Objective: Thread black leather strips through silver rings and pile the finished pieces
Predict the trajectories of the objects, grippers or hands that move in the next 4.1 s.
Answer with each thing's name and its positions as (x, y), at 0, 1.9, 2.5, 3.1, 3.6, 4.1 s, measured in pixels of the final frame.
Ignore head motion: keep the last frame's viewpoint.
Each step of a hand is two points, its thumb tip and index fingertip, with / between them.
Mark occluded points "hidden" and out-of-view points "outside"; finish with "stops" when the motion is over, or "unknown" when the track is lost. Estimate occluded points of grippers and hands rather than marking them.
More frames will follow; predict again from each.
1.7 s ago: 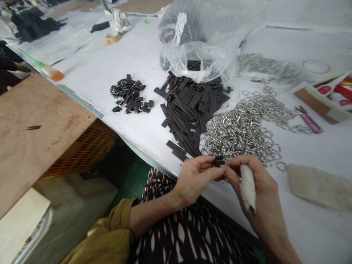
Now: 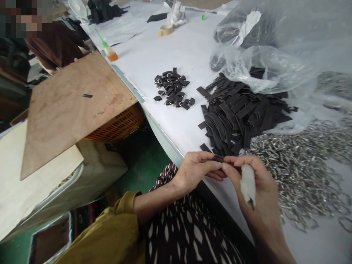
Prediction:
black leather strip with silver ring: (218, 158) (190, 145) (192, 144) (192, 145) (189, 145) (176, 154)
white-handled awl: (248, 184) outside outside outside (346, 247) (273, 202)
pale wax block: outside outside outside outside (347, 234) (249, 185)
left hand: (228, 165)/(228, 166) (194, 148)/(192, 146) (197, 150)/(192, 147) (197, 149)/(191, 146) (193, 147)/(192, 147) (179, 155)/(183, 158)
right hand: (225, 164)/(234, 167) outside outside outside unknown

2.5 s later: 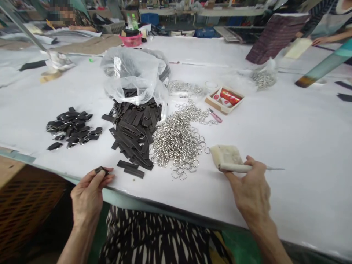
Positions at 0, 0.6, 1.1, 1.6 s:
black leather strip with silver ring: (101, 170) (102, 170) (98, 172) (82, 192)
white-handled awl: (240, 168) (231, 161) (199, 165) (162, 170)
pale wax block: (227, 157) (226, 152) (185, 161) (136, 172)
left hand: (107, 172)/(105, 171) (108, 171)/(104, 171) (100, 172)/(104, 172) (82, 192)/(93, 190)
right hand: (224, 166)/(247, 159) (218, 159)/(236, 156) unknown

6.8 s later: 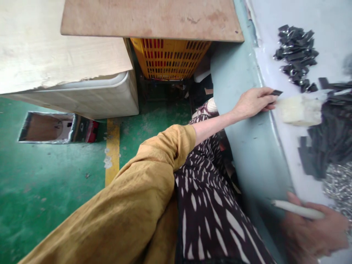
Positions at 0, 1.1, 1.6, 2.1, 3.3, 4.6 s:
white-handled awl: (300, 210) hidden (288, 205) (290, 206) (293, 208) (296, 210)
left hand: (275, 98)/(277, 98) (275, 99)/(276, 101) (278, 98)/(279, 101) (280, 99)/(283, 102) (280, 99)/(283, 102) (285, 99)/(282, 101)

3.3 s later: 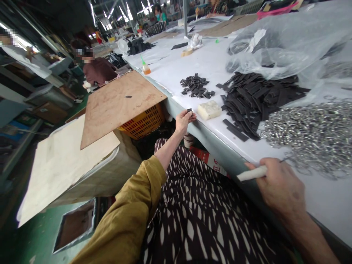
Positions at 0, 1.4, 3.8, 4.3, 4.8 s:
black leather strip with silver ring: (189, 111) (189, 111) (221, 119) (217, 116) (199, 112)
white-handled awl: (254, 174) (254, 174) (334, 99) (275, 94) (238, 91)
left hand: (192, 113)/(193, 113) (192, 112)/(193, 113) (225, 120)/(223, 125) (220, 117)/(219, 123) (201, 113)/(200, 118)
right hand: (248, 166)/(258, 165) (248, 166)/(258, 165) (294, 104)/(300, 108) unknown

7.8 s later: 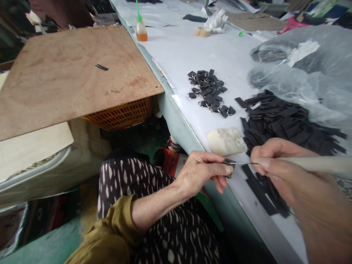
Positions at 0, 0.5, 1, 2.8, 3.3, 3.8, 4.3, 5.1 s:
black leather strip with silver ring: (229, 164) (224, 162) (222, 157) (218, 104) hidden hidden hidden hidden
white-handled awl: (311, 164) hidden hidden hidden hidden hidden outside outside
left hand: (239, 168)/(232, 175) (230, 167)/(223, 171) (229, 160)/(228, 167) (220, 109)/(221, 105) (234, 148)/(228, 119) (229, 151)/(225, 119) (263, 193)/(281, 194) (262, 192)/(276, 202)

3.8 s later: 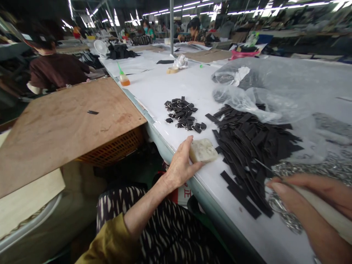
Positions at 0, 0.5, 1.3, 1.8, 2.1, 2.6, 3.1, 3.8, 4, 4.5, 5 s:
white-handled awl: hidden (339, 218) outside (291, 252) (292, 241) (339, 235) (343, 230) outside (345, 248) (328, 245) (327, 253)
black leather strip: (244, 201) (244, 201) (244, 195) (242, 199) (238, 200) (240, 201) (244, 202) (252, 208) (255, 209) (255, 203) (253, 204)
silver ring: hidden hidden hidden hidden (274, 201) (268, 194) (282, 198) (267, 199) (266, 201) (265, 203) (264, 205)
left hand: (204, 164)/(194, 137) (233, 197)/(247, 194) (237, 196)/(251, 203) (246, 205)/(252, 205) (242, 205)/(245, 202) (245, 207)/(247, 203) (246, 206)/(251, 205) (253, 212)/(263, 211) (254, 215)/(266, 217) (240, 205)/(260, 213) (244, 207)/(261, 209)

